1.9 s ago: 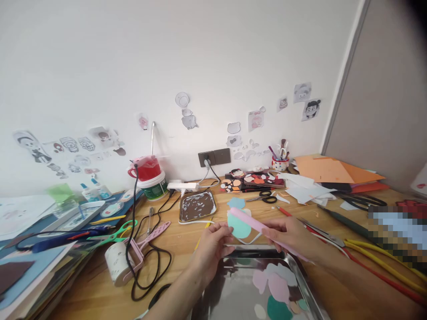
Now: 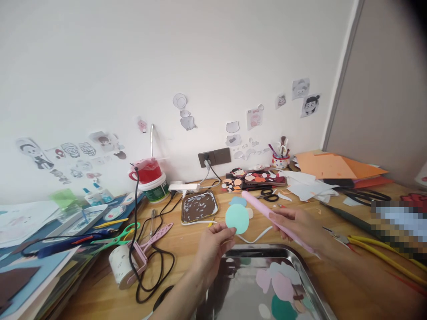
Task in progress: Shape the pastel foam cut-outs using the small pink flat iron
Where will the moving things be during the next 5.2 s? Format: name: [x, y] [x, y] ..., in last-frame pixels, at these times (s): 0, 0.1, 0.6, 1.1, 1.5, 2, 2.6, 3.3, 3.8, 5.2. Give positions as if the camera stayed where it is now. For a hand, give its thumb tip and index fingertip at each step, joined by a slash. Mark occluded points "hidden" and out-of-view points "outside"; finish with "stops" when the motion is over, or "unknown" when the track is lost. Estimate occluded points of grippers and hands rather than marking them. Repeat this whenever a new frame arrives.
small pink flat iron: [276, 220] [276, 218] [263, 236] [272, 223] [266, 231] [273, 223] [263, 234] [263, 233] [266, 229] [269, 229]
mint green foam cut-out: [237, 219] [236, 218] [246, 222] [240, 218] stops
right hand: [270, 214]/[267, 222] [271, 213]/[267, 220] [263, 237]/[254, 234] [268, 217]/[262, 218] [265, 233]/[255, 227] [269, 217]/[262, 219] [262, 236]/[255, 233] [265, 235]/[256, 231] [265, 229]/[257, 225] [266, 227]/[260, 232]

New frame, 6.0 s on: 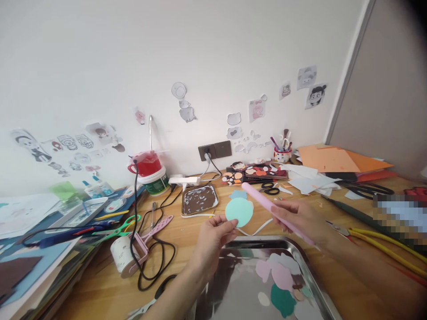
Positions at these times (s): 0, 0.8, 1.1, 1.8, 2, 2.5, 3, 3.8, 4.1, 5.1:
small pink flat iron: [277, 212] [267, 224] [271, 219] [267, 224] [267, 224] [275, 214] [267, 225] stops
mint green foam cut-out: [239, 212] [242, 216] [240, 214] [245, 220] [244, 219] [241, 217] [244, 217] stops
left hand: [238, 220]/[234, 225] [243, 226]/[242, 227] [241, 223]/[239, 226] [247, 228]/[245, 230] [245, 229]/[243, 232] [241, 224]/[239, 226] [247, 228]/[245, 230] [240, 221]/[241, 223] [244, 226]/[241, 227] [247, 228]/[244, 231]
right hand: [272, 208]/[269, 215] [265, 222]/[258, 224] [268, 215]/[262, 218] [265, 223]/[255, 220] [264, 221]/[255, 217] [269, 210]/[266, 218] [264, 224]/[256, 225] [264, 226]/[257, 230] [264, 223]/[256, 223] [263, 225]/[258, 231]

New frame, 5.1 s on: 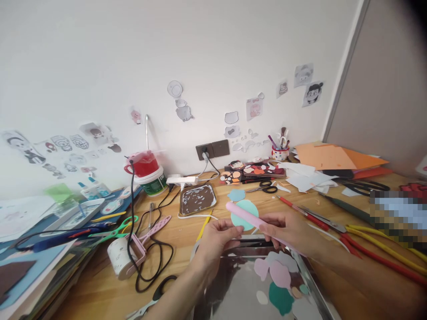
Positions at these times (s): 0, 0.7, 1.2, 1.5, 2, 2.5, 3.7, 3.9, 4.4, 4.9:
small pink flat iron: [263, 226] [277, 208] [263, 226] [269, 218] [269, 217] [263, 225] [266, 223] [264, 223] [268, 220] [263, 226]
mint green foam cut-out: [245, 214] [239, 210] [243, 213] [240, 211] [238, 209] [242, 212] [242, 216] [240, 219] [236, 214] [237, 216]
left hand: [244, 227]/[241, 230] [237, 222]/[235, 228] [243, 226]/[241, 233] [240, 225]/[237, 232] [238, 223]/[235, 230] [246, 228]/[243, 235] [236, 219]/[235, 220] [243, 224]/[241, 226] [233, 219]/[232, 220] [242, 226]/[240, 223]
right hand: [261, 223]/[255, 229] [271, 203]/[271, 215] [261, 224]/[254, 227] [265, 214]/[259, 217] [267, 214]/[262, 219] [263, 224]/[256, 229] [264, 221]/[257, 226] [263, 222]/[257, 228] [265, 216]/[259, 221] [259, 225]/[256, 231]

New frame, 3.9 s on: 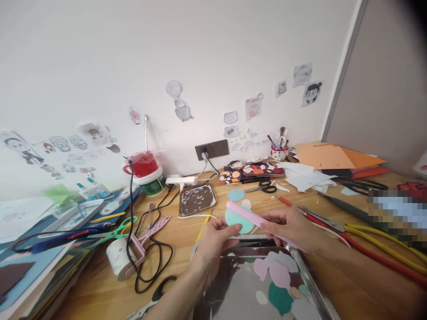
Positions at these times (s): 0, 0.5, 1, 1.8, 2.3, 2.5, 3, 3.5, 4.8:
small pink flat iron: [264, 223] [267, 220] [262, 226] [263, 225] [268, 217] [271, 212] [264, 224] [270, 213] [262, 225]
left hand: [243, 224]/[240, 226] [232, 219]/[231, 220] [241, 226]/[239, 223] [239, 225]/[238, 225] [239, 224]/[238, 226] [236, 223]/[234, 222] [241, 225]/[239, 228] [234, 222]/[232, 222] [243, 227]/[242, 227]
right hand: [262, 222]/[256, 228] [264, 216]/[259, 221] [258, 225]/[255, 231] [261, 224]/[252, 225] [264, 213]/[258, 216] [265, 208]/[261, 213] [261, 222]/[252, 222] [266, 210]/[264, 219] [262, 228]/[253, 228]

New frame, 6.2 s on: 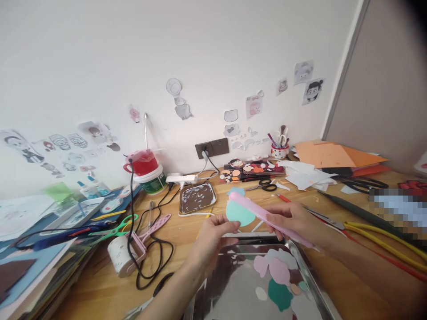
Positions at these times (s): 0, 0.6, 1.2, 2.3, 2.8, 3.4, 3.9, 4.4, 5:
small pink flat iron: [268, 218] [273, 216] [277, 217] [267, 220] [272, 213] [264, 221] [271, 212] [265, 222] [268, 218]
left hand: [239, 223]/[239, 226] [237, 221]/[237, 223] [232, 217]/[231, 217] [237, 219]/[236, 219] [235, 218]/[235, 217] [243, 225]/[242, 224] [238, 222]/[238, 218] [246, 226]/[244, 227] [235, 218]/[235, 219]
right hand: [265, 214]/[266, 227] [268, 207]/[268, 225] [273, 204]/[268, 221] [262, 216]/[261, 227] [267, 209]/[265, 218] [263, 220]/[255, 223] [267, 208]/[263, 213] [262, 220]/[254, 221] [265, 215]/[257, 216]

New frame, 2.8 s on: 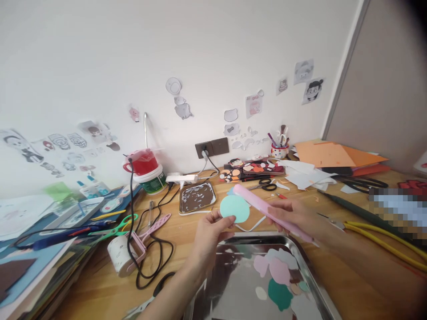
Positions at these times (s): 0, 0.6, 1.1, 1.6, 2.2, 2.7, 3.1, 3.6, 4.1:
small pink flat iron: [272, 212] [264, 220] [271, 211] [265, 221] [268, 217] [265, 219] [275, 206] [263, 222] [273, 208]
mint green foam cut-out: [235, 209] [241, 214] [238, 212] [240, 213] [241, 211] [240, 211] [240, 210] [244, 216] [240, 211]
left hand: [235, 217]/[234, 216] [243, 224]/[242, 223] [237, 221]/[238, 217] [246, 225]/[244, 226] [235, 217]/[235, 218] [242, 224]/[240, 228] [235, 220]/[234, 220] [245, 226]/[244, 226] [240, 222]/[238, 225]
right hand: [267, 208]/[265, 217] [262, 219]/[255, 222] [267, 208]/[263, 212] [261, 219]/[254, 220] [265, 214]/[257, 216] [262, 218]/[255, 219] [270, 202]/[268, 209] [262, 223]/[253, 220] [269, 205]/[263, 207]

